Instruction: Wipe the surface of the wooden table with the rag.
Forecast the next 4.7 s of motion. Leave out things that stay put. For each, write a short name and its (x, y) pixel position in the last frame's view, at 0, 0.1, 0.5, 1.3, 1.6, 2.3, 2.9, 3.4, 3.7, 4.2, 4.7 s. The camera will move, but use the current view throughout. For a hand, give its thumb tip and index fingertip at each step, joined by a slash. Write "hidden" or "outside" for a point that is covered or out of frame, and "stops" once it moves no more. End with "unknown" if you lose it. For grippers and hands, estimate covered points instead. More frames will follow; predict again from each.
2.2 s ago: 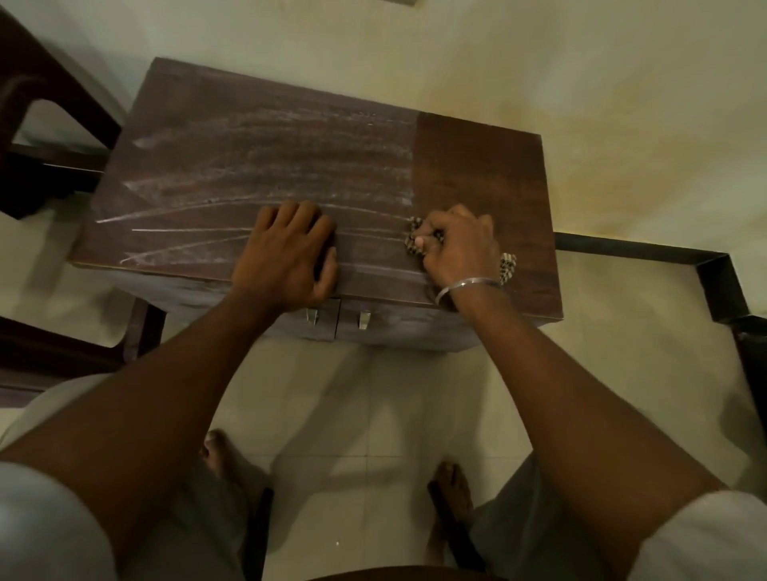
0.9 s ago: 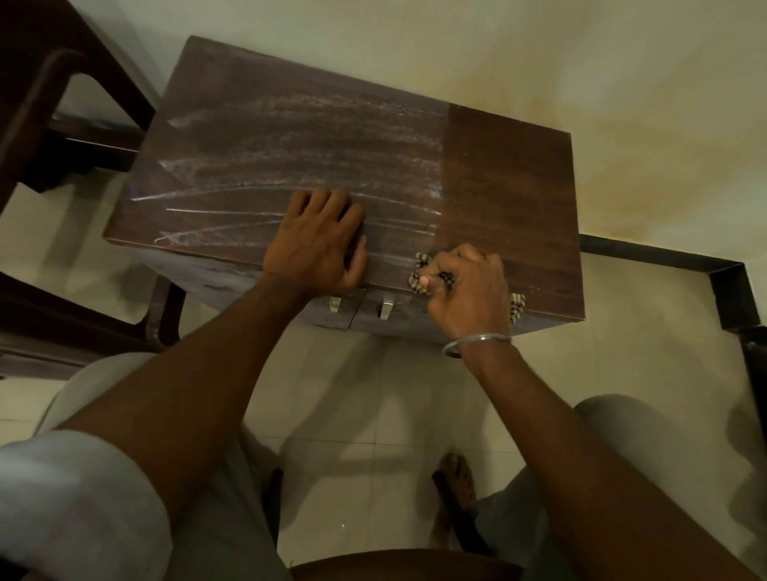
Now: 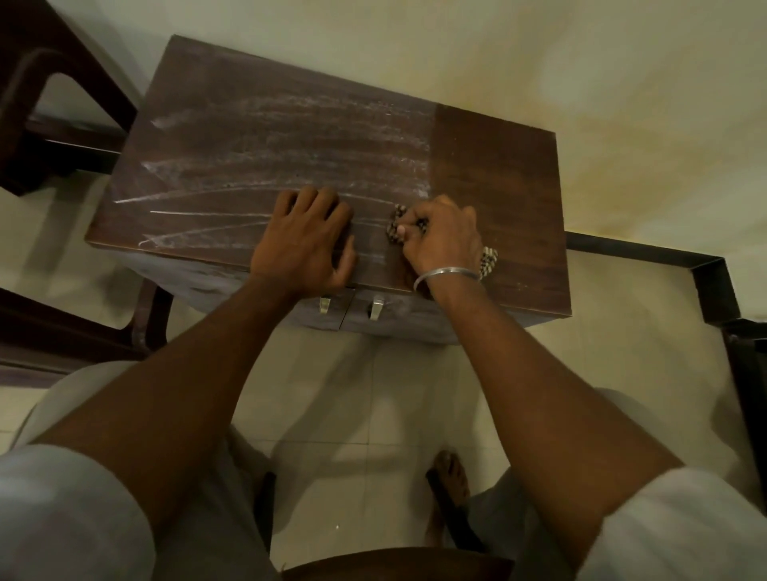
black and white checkered rag: (441, 242) (445, 228) (445, 242) (448, 216) (446, 161) (442, 132) (446, 120) (435, 121) (431, 130) (422, 152) (419, 133)
left hand: (352, 239)/(334, 221) (351, 238)/(336, 217) (352, 240)/(340, 211) (347, 236)/(339, 210) (345, 235)/(339, 209) (344, 236)/(338, 210) (345, 238)/(339, 210) (344, 238)/(337, 211) (346, 240)/(339, 211) (347, 239)/(342, 213) (286, 241)/(291, 207)
right hand: (403, 225)/(400, 227) (405, 211)/(404, 213) (409, 226)/(407, 229) (412, 204)/(410, 206) (413, 143)/(408, 148) (408, 114)/(404, 118) (415, 99)/(410, 105) (407, 109)/(399, 113) (398, 113)/(394, 119) (389, 139)/(382, 142) (383, 120)/(379, 125)

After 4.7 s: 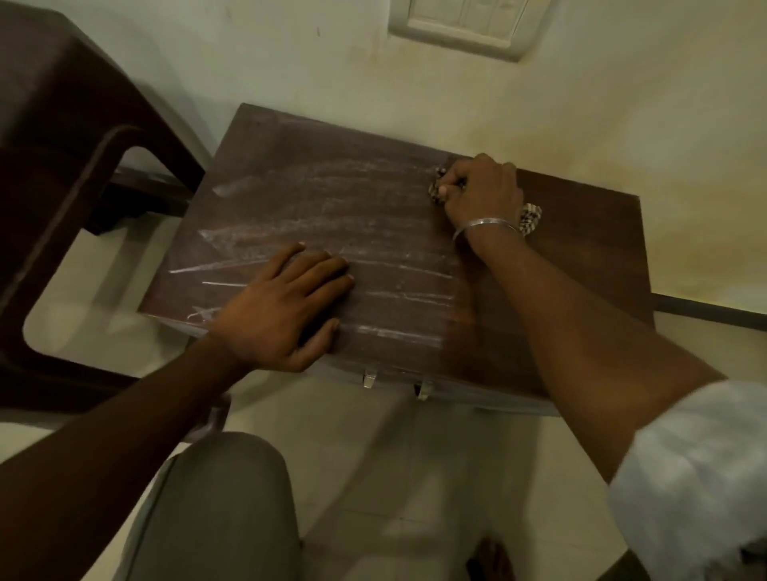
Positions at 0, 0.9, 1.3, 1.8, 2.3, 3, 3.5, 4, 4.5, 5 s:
black and white checkered rag: (484, 201) (474, 261) (470, 284) (469, 267) (464, 275) (458, 306) (447, 319) (437, 331) (428, 337) (419, 345)
left hand: (335, 319)/(342, 278) (323, 320)/(329, 280) (322, 321)/(328, 283) (325, 318)/(327, 282) (327, 314)/(330, 280) (323, 316)/(327, 285) (324, 316)/(328, 280) (274, 300)/(284, 268) stops
right hand: (445, 186)/(441, 191) (436, 241)/(429, 244) (431, 270)/(425, 270) (430, 249)/(426, 251) (424, 259)/(417, 260) (419, 290)/(412, 291) (406, 302)/(399, 302) (400, 313)/(390, 315) (375, 312)/(380, 320) (367, 322)/(374, 333)

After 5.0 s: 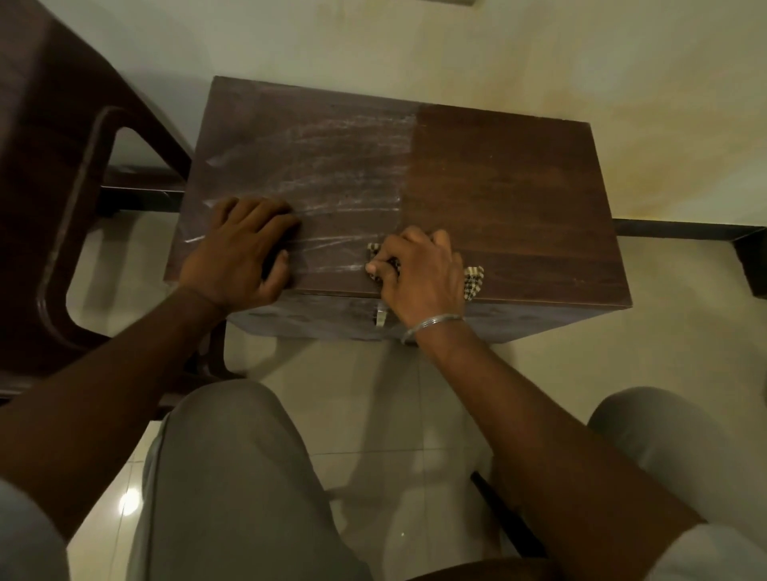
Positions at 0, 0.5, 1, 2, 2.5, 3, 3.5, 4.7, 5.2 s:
black and white checkered rag: (424, 271) (427, 265) (436, 251) (424, 173) (429, 164) (430, 170) (432, 114) (410, 145) (403, 153)
right hand: (376, 258)/(383, 267) (383, 251)/(385, 258) (391, 239)/(393, 244) (385, 155)/(383, 162) (394, 144)/(390, 150) (394, 157)/(390, 158) (405, 93)/(399, 96) (372, 134)/(369, 134) (366, 141)/(363, 144)

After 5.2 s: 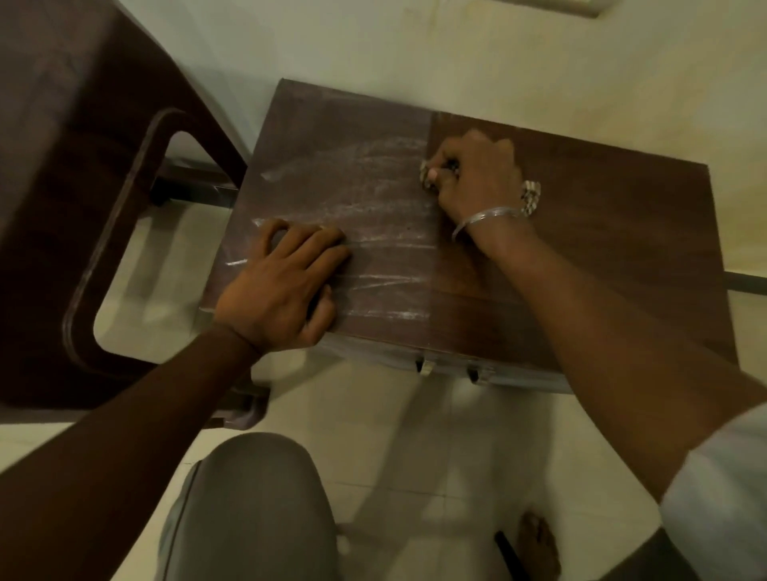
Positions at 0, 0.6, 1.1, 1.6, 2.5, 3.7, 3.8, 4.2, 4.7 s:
black and white checkered rag: (481, 186) (478, 206) (471, 213) (464, 255) (437, 321) (434, 245) (435, 240) (434, 254) (440, 248)
right hand: (440, 167)/(435, 170) (437, 190)/(431, 195) (426, 195)/(422, 198) (418, 240)/(413, 242) (386, 305)/(386, 306) (385, 226)/(385, 231) (384, 221)/(385, 226) (382, 237)/(385, 241) (387, 233)/(392, 235)

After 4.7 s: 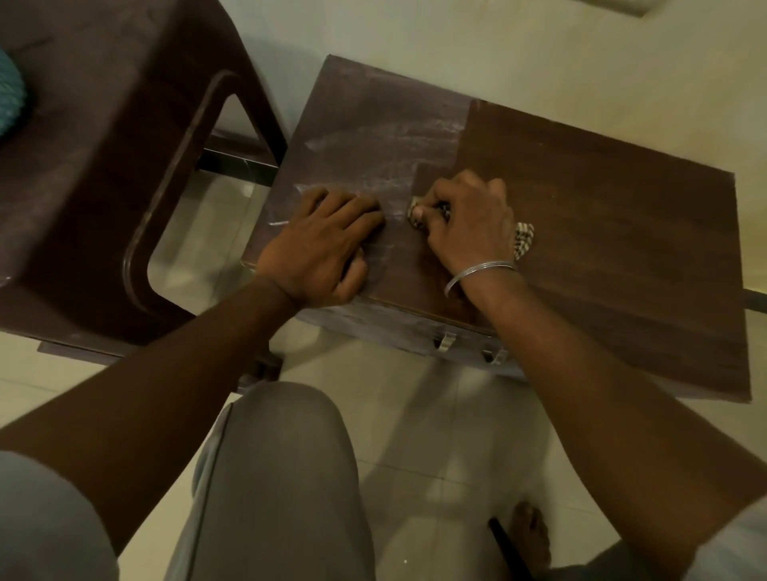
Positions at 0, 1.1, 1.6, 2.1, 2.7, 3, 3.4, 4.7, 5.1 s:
black and white checkered rag: (471, 226) (491, 149) (497, 124) (481, 160) (467, 164) (472, 116) (452, 176) (433, 219) (437, 192)
left hand: (365, 256)/(367, 225) (364, 256)/(368, 225) (363, 256)/(367, 226) (365, 257)/(367, 226) (365, 257)/(368, 226) (364, 258)/(367, 224) (364, 258)/(366, 228) (284, 187)/(283, 155) (274, 177)/(286, 160)
right hand: (421, 208)/(426, 211) (453, 121)/(450, 128) (465, 93)/(460, 101) (437, 138)/(441, 143) (419, 139)/(424, 145) (440, 89)/(435, 97) (406, 154)/(409, 158) (383, 201)/(387, 206) (388, 170)/(392, 175)

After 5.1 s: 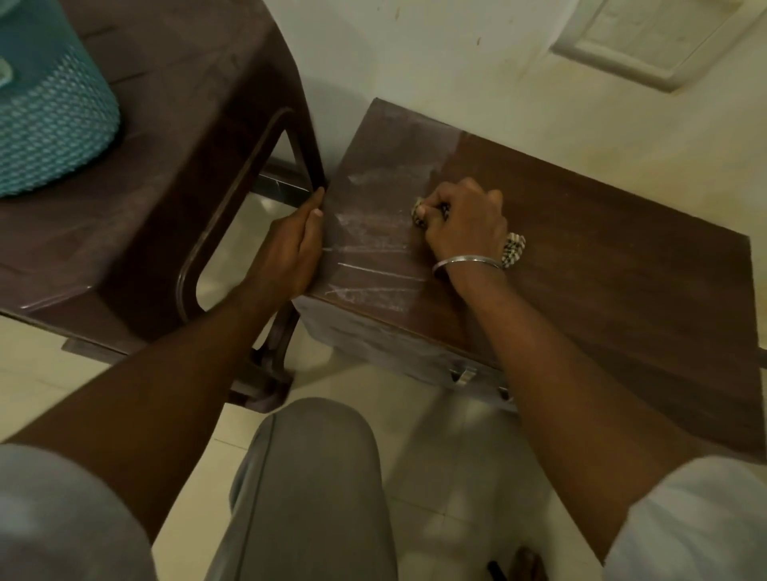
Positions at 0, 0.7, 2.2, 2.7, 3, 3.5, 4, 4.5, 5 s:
black and white checkered rag: (469, 232) (450, 284) (391, 306) (393, 300) (382, 285) (426, 285) (392, 256) (367, 229) (423, 243)
left hand: (319, 207)/(328, 191) (308, 207)/(326, 213) (300, 208)/(327, 219) (283, 211)/(322, 211) (302, 211)/(325, 203) (301, 204)/(323, 194) (298, 205)/(324, 201) (290, 209)/(322, 234) (298, 206)/(324, 229)
right hand: (423, 208)/(427, 212) (401, 259)/(407, 267) (338, 291)/(341, 294) (344, 288)/(347, 289) (330, 270)/(330, 269) (375, 266)/(381, 270) (345, 240)/(345, 237) (316, 215)/(311, 211) (374, 219)/(377, 223)

